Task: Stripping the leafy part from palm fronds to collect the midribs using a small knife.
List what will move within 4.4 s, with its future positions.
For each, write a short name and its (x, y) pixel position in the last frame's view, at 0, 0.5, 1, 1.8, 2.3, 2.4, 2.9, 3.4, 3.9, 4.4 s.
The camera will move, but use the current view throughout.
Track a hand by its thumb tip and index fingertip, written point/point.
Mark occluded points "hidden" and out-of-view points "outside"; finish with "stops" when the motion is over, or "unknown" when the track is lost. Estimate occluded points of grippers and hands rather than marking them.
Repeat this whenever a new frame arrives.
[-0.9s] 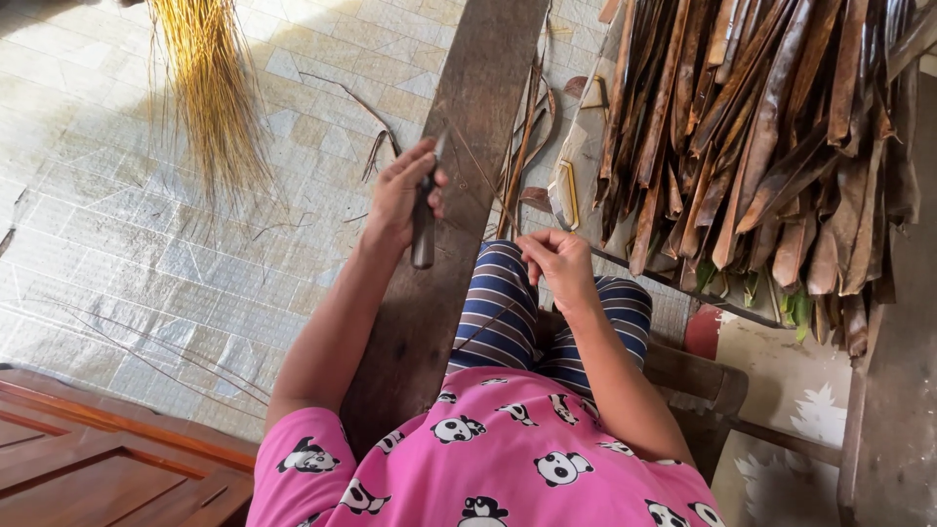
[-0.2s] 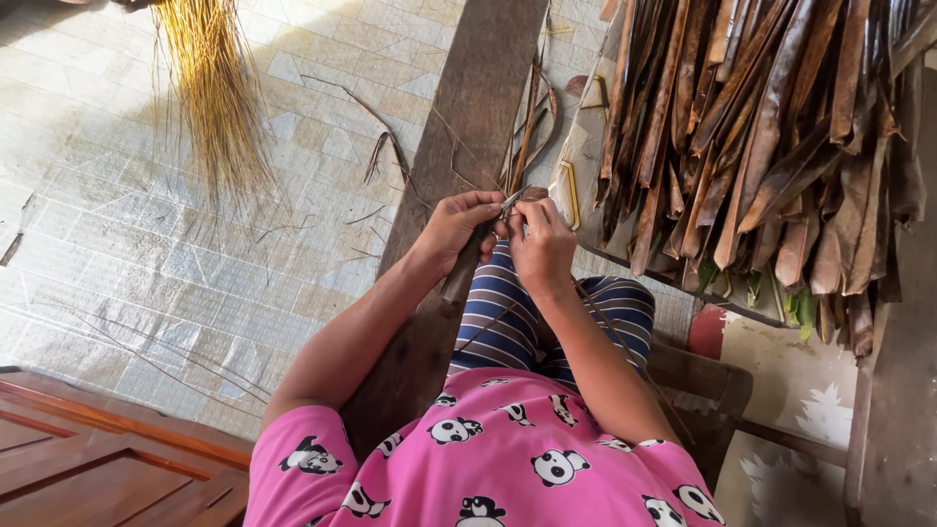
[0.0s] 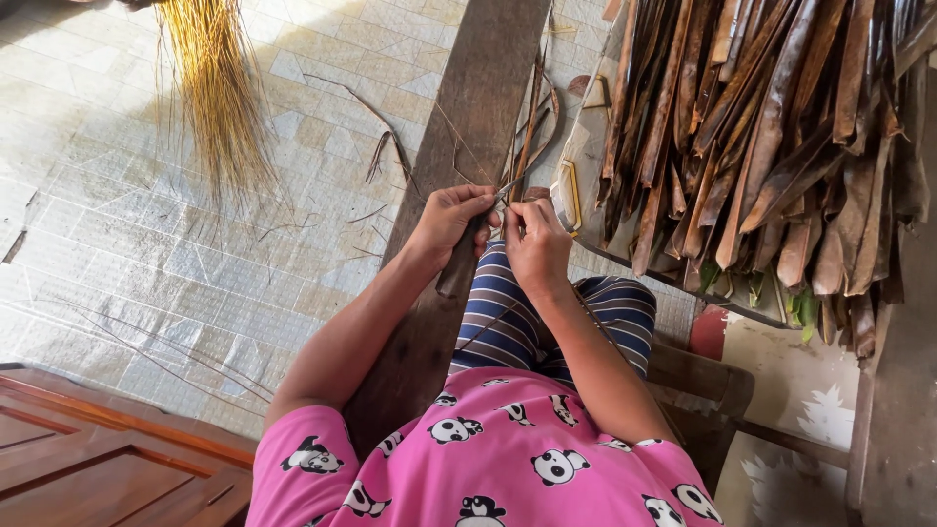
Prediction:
small knife with dark handle: (473, 233) (461, 228) (414, 201) (455, 229) (469, 237) (469, 240) (463, 236) (441, 216) (453, 234) (424, 205)
thin palm midrib: (545, 249) (546, 250) (539, 253) (538, 241) (518, 213) (517, 214) (515, 221) (516, 232) (511, 231) (523, 252)
left hand: (494, 199)/(498, 195) (477, 186)/(482, 181) (417, 154)/(416, 141) (472, 184)/(475, 179) (487, 202)/(493, 189) (494, 208)/(501, 198) (490, 203)/(498, 197) (452, 179)/(458, 164) (483, 200)/(489, 195) (432, 161)/(436, 149)
right hand: (510, 207)/(512, 209) (514, 219)/(517, 221) (522, 232)/(524, 234) (516, 218)/(517, 219) (520, 218)/(519, 218) (516, 216)/(515, 217) (515, 226)/(513, 225) (520, 232)/(517, 235) (512, 230)/(513, 234) (524, 253)/(527, 257)

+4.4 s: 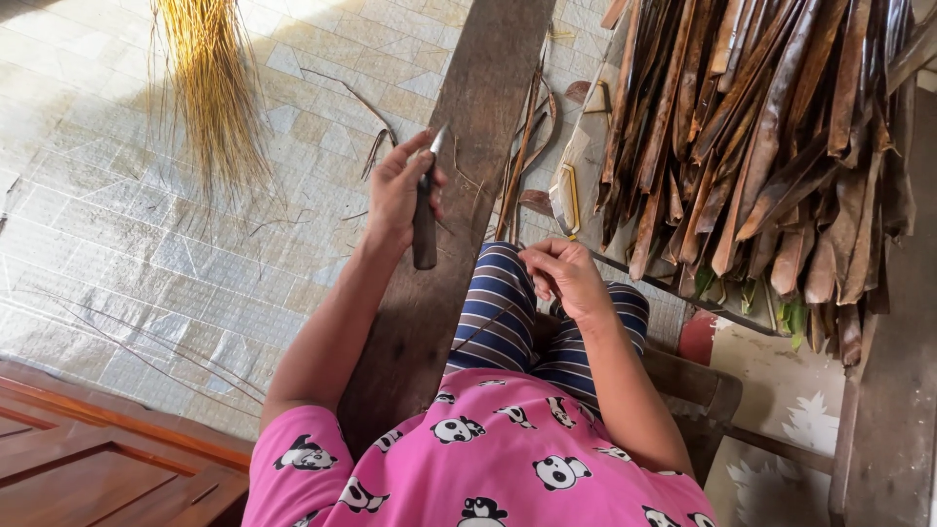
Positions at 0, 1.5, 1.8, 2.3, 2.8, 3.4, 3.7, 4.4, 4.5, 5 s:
small knife with dark handle: (425, 201) (482, 247) (471, 236) (446, 210) (439, 203) (480, 249) (477, 243) (447, 223) (441, 216) (441, 213)
thin palm midrib: (521, 250) (531, 221) (531, 219) (532, 222) (526, 237) (525, 214) (522, 222) (516, 252) stops
left hand: (434, 156)/(438, 145) (508, 213)/(514, 205) (491, 197)/(497, 190) (451, 169)/(457, 153) (443, 161)/(450, 147) (510, 216)/(516, 207) (506, 212)/(510, 209) (470, 179)/(476, 174) (462, 173)/(467, 168) (450, 167)/(454, 153)
right hand: (523, 251)/(525, 256) (529, 215)/(530, 214) (527, 219)/(529, 218) (530, 225)/(532, 222) (528, 245)/(527, 239) (526, 221)/(523, 225) (523, 223)/(519, 229) (522, 247)/(517, 254) stops

